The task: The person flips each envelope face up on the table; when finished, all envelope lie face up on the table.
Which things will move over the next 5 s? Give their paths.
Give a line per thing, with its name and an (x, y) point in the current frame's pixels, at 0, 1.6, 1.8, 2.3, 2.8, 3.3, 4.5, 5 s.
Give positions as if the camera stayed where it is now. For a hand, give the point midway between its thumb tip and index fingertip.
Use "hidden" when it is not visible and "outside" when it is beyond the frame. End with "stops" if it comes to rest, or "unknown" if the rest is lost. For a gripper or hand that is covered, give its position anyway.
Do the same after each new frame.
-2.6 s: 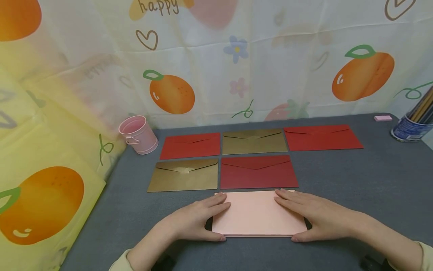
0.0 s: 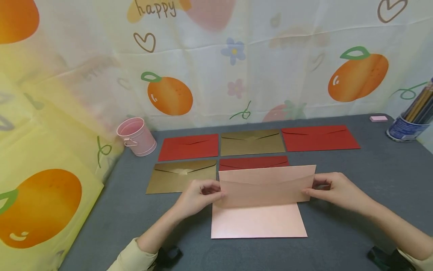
pink envelope: (266, 187) (342, 165) (342, 165) (337, 166) stops
pink envelope: (258, 216) (258, 216) (258, 216) (258, 216) (258, 216) (258, 216) (253, 195) (244, 196)
left hand: (221, 194) (306, 171) (305, 171) (305, 175) (291, 190) (250, 221) (220, 194) (201, 192)
right hand: (299, 192) (374, 160) (373, 162) (369, 165) (326, 164) (278, 212) (282, 198) (277, 195)

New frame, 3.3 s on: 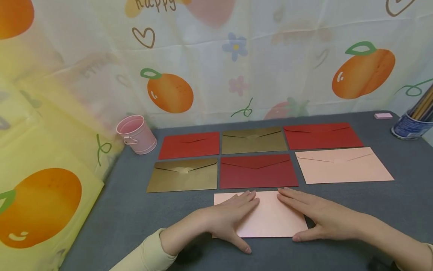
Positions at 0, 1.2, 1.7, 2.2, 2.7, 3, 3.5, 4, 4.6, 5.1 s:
pink envelope: (259, 214) (255, 196) (246, 197) (198, 204) (167, 210) (165, 212) stops
left hand: (252, 221) (221, 194) (202, 191) (159, 190) (136, 195) (135, 198) (133, 200) (163, 178) (225, 220) (225, 219)
right hand: (280, 212) (285, 198) (280, 195) (230, 189) (200, 194) (199, 196) (201, 198) (227, 184) (275, 215) (278, 217)

